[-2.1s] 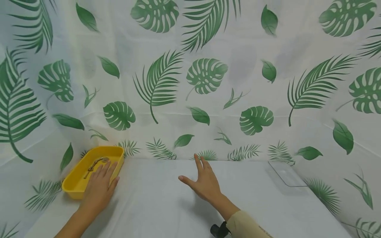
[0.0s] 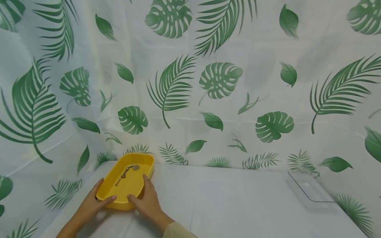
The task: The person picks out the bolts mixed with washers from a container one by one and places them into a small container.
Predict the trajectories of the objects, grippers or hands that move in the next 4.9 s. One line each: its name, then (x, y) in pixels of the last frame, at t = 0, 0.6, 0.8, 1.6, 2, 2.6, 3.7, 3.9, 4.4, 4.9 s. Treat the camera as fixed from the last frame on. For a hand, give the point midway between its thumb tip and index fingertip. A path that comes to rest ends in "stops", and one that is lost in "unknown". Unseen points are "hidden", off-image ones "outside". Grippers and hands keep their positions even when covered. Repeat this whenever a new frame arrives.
yellow plastic tray: (126, 180) (138, 182) (144, 183) (166, 184) (176, 184) (193, 185) (220, 183) stops
left hand: (116, 185) (129, 186) (135, 188) (159, 188) (169, 186) (188, 187) (214, 183) (212, 179) (209, 177) (208, 177)
right hand: (143, 183) (158, 185) (164, 185) (188, 186) (198, 187) (216, 188) (244, 187) (245, 187) (248, 185) (245, 173)

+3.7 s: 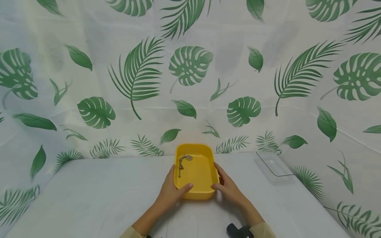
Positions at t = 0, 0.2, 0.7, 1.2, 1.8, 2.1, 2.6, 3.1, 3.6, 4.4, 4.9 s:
left hand: (190, 172) (187, 168) (185, 166) stops
right hand: (218, 172) (219, 172) (222, 170) (218, 160) (199, 164) (194, 168) (190, 170) (188, 170) (186, 171) (186, 172) (188, 169)

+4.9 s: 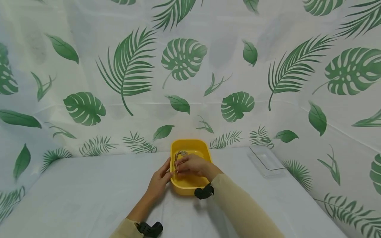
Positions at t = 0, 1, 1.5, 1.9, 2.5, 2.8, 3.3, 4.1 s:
small metal bolt: (177, 169) (221, 152) (245, 147) (254, 148) (260, 154) (259, 157) (259, 161) (258, 162)
right hand: (183, 166) (227, 153) (251, 147) (259, 146) (264, 153) (264, 156) (265, 160) (265, 159)

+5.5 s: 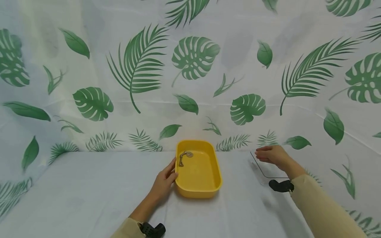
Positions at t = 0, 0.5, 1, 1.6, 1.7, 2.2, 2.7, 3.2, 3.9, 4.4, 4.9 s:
right hand: (261, 152) (239, 143) (215, 144) (196, 152) (195, 153) (190, 157) (186, 157) (186, 159) (186, 160) (187, 158) (194, 156)

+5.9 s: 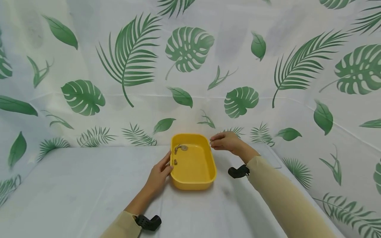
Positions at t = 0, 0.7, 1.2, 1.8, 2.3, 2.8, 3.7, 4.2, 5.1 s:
small metal bolt: (211, 143) (237, 139) (250, 148) (253, 159) (252, 160) stops
right hand: (217, 141) (242, 140) (256, 147) (258, 159) (258, 160) (258, 160) (220, 146) (194, 157) (181, 157)

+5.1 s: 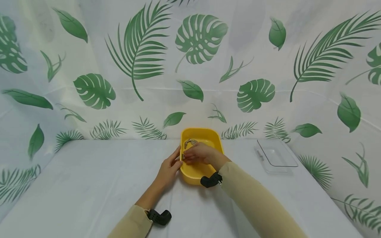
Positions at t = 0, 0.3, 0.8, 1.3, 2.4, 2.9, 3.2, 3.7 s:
small metal bolt: (184, 157) (184, 157) (184, 158) (193, 153) (243, 141) (260, 142) (264, 146) (267, 150)
right hand: (190, 153) (190, 153) (190, 155) (199, 150) (249, 138) (263, 139) (267, 143) (271, 147)

